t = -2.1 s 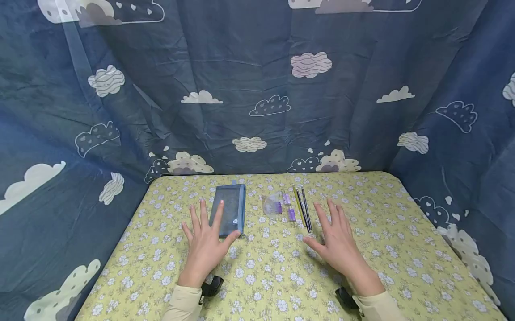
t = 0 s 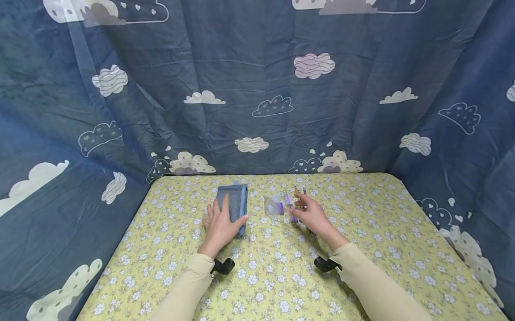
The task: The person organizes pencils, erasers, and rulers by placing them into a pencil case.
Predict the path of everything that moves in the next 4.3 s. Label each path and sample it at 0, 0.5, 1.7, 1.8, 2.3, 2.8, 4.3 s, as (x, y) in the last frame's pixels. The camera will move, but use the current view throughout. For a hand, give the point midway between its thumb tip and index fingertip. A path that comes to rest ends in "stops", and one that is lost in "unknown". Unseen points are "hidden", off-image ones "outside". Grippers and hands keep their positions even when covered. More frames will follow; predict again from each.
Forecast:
left hand: (244, 204) (246, 205) (246, 203) (245, 203) (242, 204) (239, 200) (233, 200)

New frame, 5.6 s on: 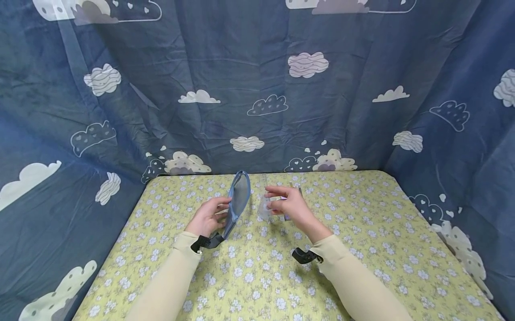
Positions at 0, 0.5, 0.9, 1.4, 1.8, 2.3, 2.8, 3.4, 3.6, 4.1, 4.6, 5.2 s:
clear straight ruler: (268, 201) (261, 201) (256, 201) (252, 202) (251, 198) (248, 198) (246, 198) (244, 198) (244, 198) (243, 198) hidden hidden
right hand: (274, 195) (269, 194) (264, 194) (263, 197) (262, 191) (258, 191) (255, 192) (253, 194) (253, 194) (251, 193) (252, 190) (257, 184)

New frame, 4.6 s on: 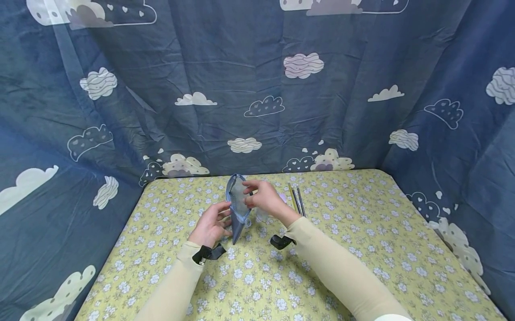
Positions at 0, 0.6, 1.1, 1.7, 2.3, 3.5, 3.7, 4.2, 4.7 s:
right hand: (250, 191) (255, 184) (267, 181) (274, 186) (279, 191) (277, 198) (277, 198) (277, 195) (275, 193)

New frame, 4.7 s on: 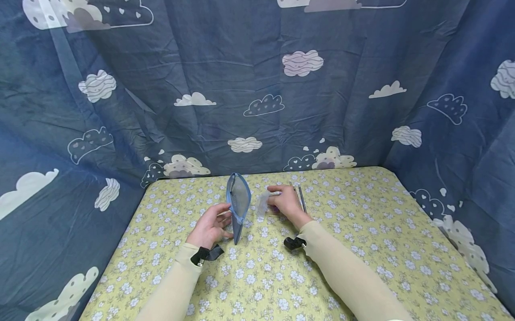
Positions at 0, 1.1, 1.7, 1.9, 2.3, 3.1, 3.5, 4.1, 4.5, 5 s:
translucent protractor: (263, 204) (267, 199) (269, 195) (270, 192) (273, 191) (271, 190) (266, 192) (262, 193) (262, 192) (257, 188)
right hand: (275, 193) (280, 189) (285, 183) (286, 182) (290, 179) (287, 178) (282, 179) (278, 181) (277, 179) (272, 176)

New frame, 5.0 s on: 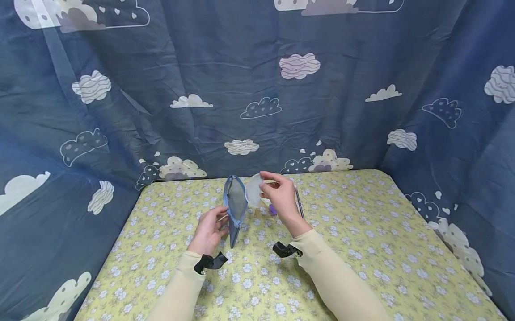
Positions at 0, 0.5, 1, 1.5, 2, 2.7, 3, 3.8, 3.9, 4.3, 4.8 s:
translucent protractor: (253, 191) (250, 190) (246, 194) (243, 196) (241, 197) (239, 198) hidden hidden hidden hidden hidden
right hand: (269, 178) (265, 179) (260, 182) (257, 184) (254, 184) (251, 185) (254, 182) (268, 187) (270, 187) (273, 192) (275, 197)

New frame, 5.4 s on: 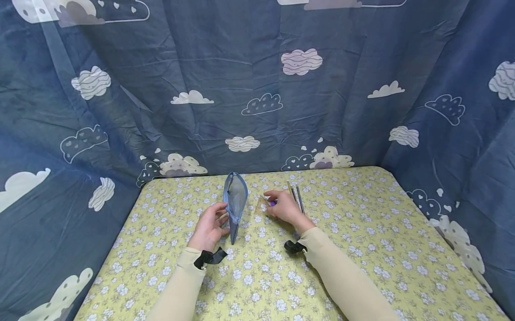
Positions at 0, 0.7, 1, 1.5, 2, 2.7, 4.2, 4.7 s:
clear triangular set square: (262, 207) (261, 206) (262, 207) (261, 207) (261, 208) (263, 206) (267, 199) (267, 196)
right hand: (273, 202) (271, 201) (270, 200) (269, 204) (270, 205) (270, 204) (275, 191) (277, 188)

